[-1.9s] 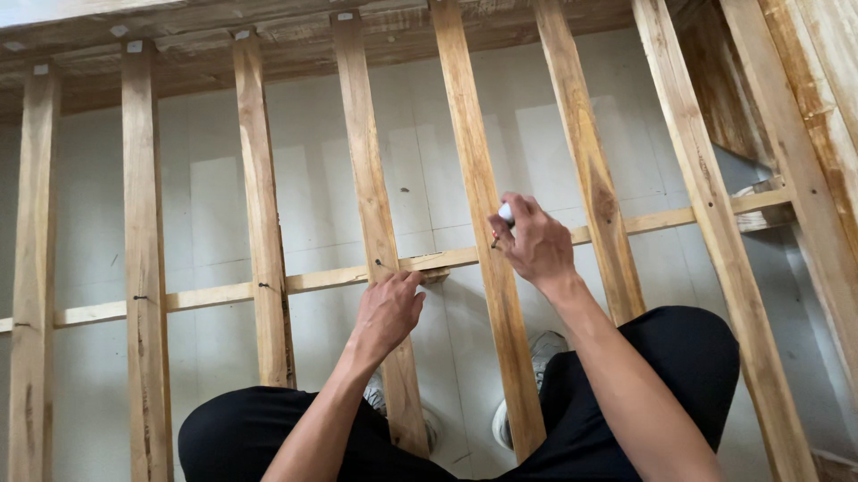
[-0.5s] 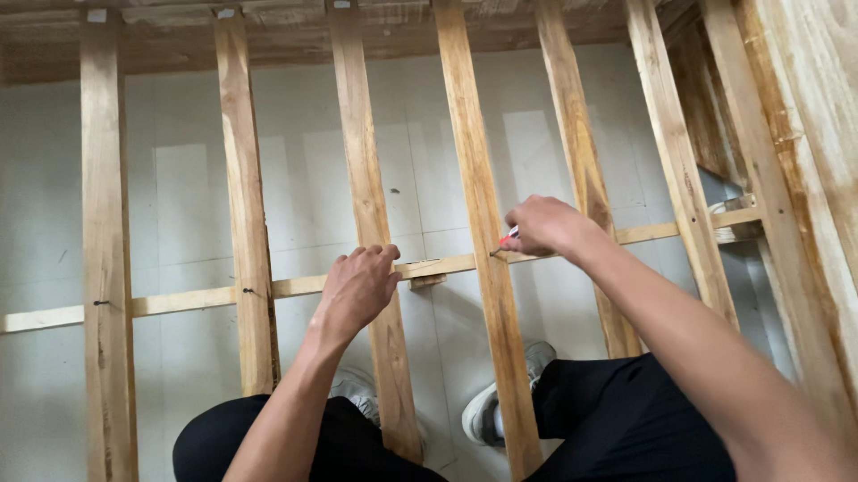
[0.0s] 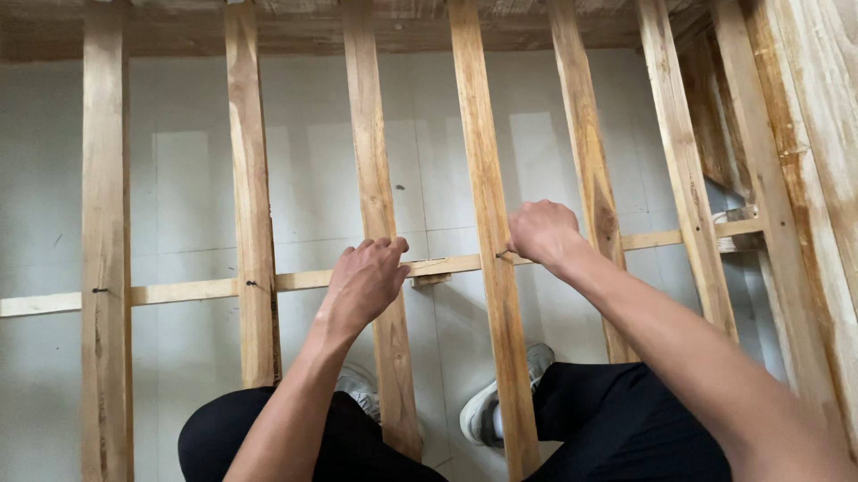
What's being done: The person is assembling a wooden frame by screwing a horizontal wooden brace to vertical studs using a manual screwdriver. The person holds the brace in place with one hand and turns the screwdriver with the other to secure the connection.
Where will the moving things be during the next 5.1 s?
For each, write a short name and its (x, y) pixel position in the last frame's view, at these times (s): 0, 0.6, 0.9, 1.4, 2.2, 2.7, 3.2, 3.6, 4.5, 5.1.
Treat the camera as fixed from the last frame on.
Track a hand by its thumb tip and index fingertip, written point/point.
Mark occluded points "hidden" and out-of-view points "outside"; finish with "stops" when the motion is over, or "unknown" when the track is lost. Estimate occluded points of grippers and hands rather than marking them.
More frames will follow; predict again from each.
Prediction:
right hand: (510, 241)/(528, 241) (499, 234)/(504, 243) (506, 251)/(516, 264) (525, 251)/(531, 256) (500, 225)/(510, 225) (520, 228)/(521, 256) (500, 239)/(516, 257) (546, 208)/(539, 226) (519, 215)/(517, 255) (502, 224)/(509, 255)

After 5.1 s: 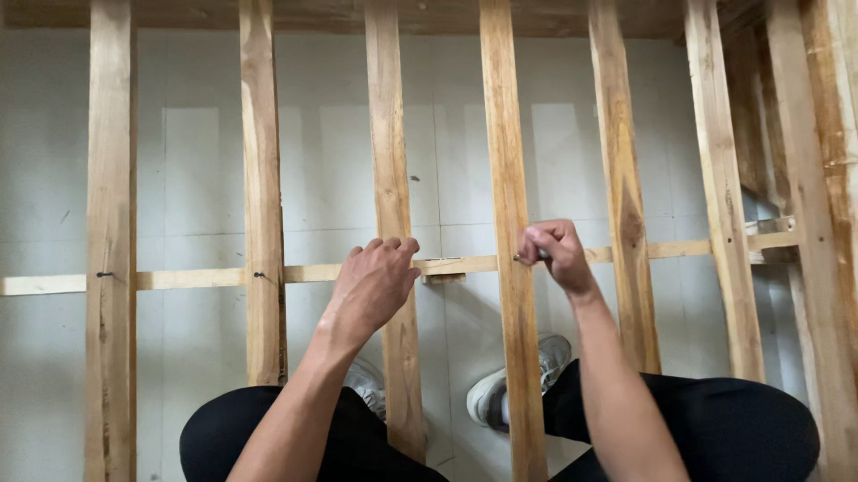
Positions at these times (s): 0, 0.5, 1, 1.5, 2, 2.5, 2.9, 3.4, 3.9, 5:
right hand: (527, 229)/(532, 262) (566, 224)/(538, 253) (541, 219)/(534, 259) (519, 234)/(545, 267) (540, 222)/(531, 242) (562, 210)/(536, 243) (547, 219)/(536, 258) (538, 211)/(556, 246) (564, 208)/(566, 248) (528, 235)/(549, 271)

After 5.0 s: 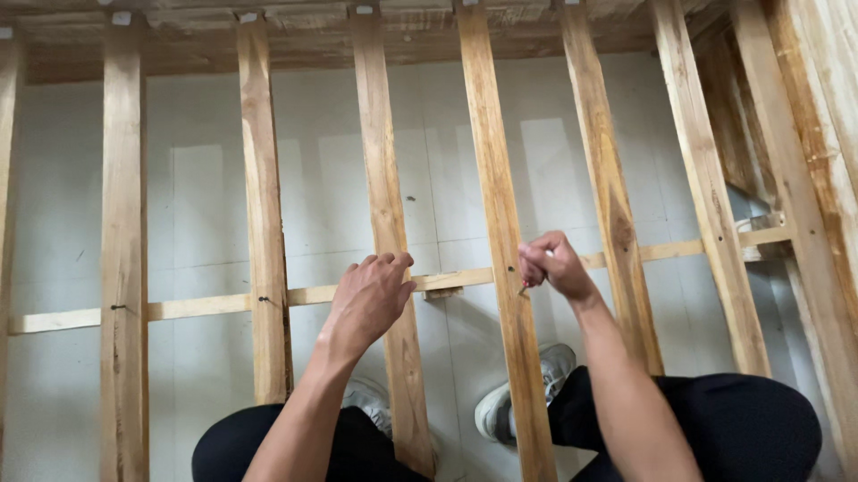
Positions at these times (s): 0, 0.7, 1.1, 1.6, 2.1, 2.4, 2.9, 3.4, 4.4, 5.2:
right hand: (518, 247)/(541, 280) (549, 223)/(547, 263) (560, 233)/(538, 270) (573, 232)/(552, 267) (560, 229)/(546, 265) (532, 232)/(531, 275) (570, 235)/(556, 273) (540, 216)/(537, 237) (511, 237)/(520, 277) (545, 223)/(528, 254)

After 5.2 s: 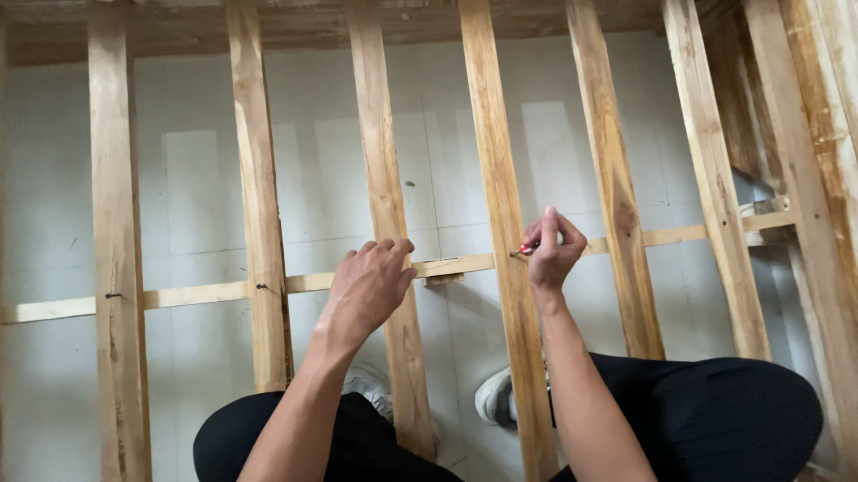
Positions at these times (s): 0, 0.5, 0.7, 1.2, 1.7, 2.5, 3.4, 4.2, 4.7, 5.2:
right hand: (549, 209)/(531, 240) (527, 216)/(528, 257) (515, 225)/(534, 263) (511, 234)/(516, 253) (547, 205)/(526, 244) (512, 230)/(539, 264) (559, 212)/(529, 241) (511, 231)/(535, 261) (516, 226)/(524, 233) (539, 222)/(522, 246)

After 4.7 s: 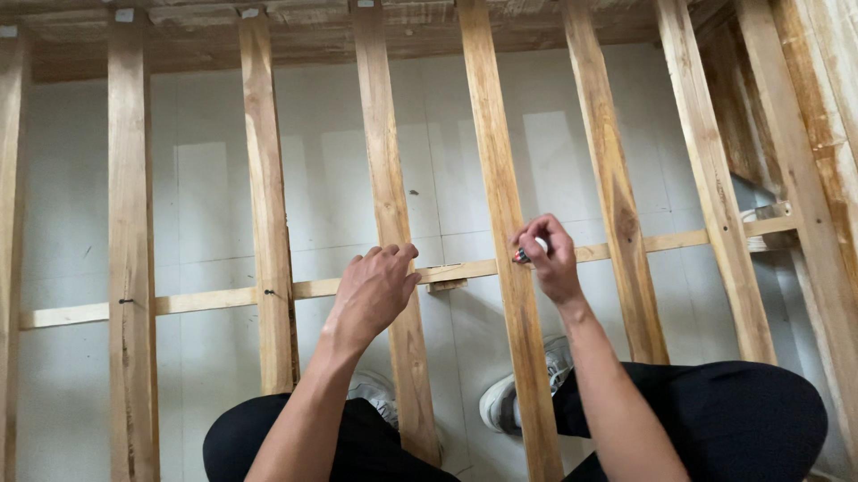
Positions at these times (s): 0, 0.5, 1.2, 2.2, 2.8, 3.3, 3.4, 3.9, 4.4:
right hand: (517, 232)/(526, 239) (541, 229)/(524, 252) (520, 245)/(528, 267) (551, 230)/(528, 254) (531, 234)/(524, 264) (528, 239)/(518, 248) (525, 228)/(523, 238) (533, 233)/(520, 261) (522, 235)/(530, 260)

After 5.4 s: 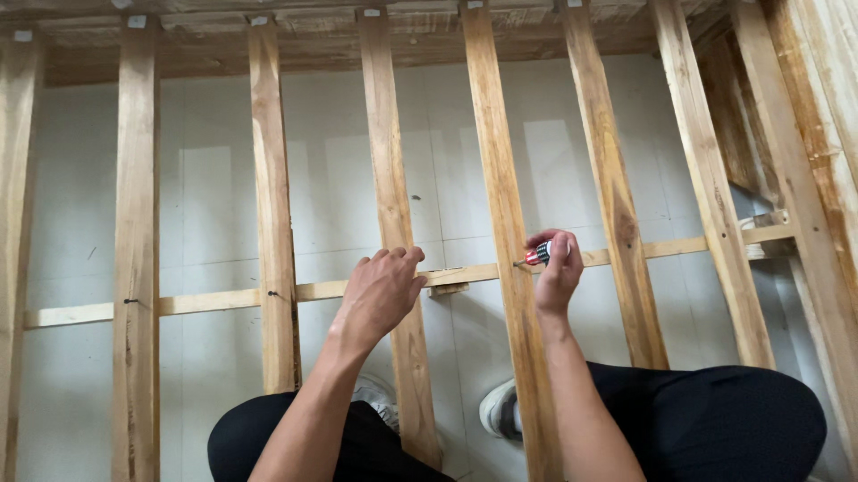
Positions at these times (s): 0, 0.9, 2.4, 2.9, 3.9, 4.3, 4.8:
right hand: (564, 232)/(542, 237) (536, 244)/(532, 260) (518, 247)/(533, 265) (534, 225)/(545, 238) (537, 223)/(529, 249) (525, 227)/(528, 257) (548, 227)/(530, 245)

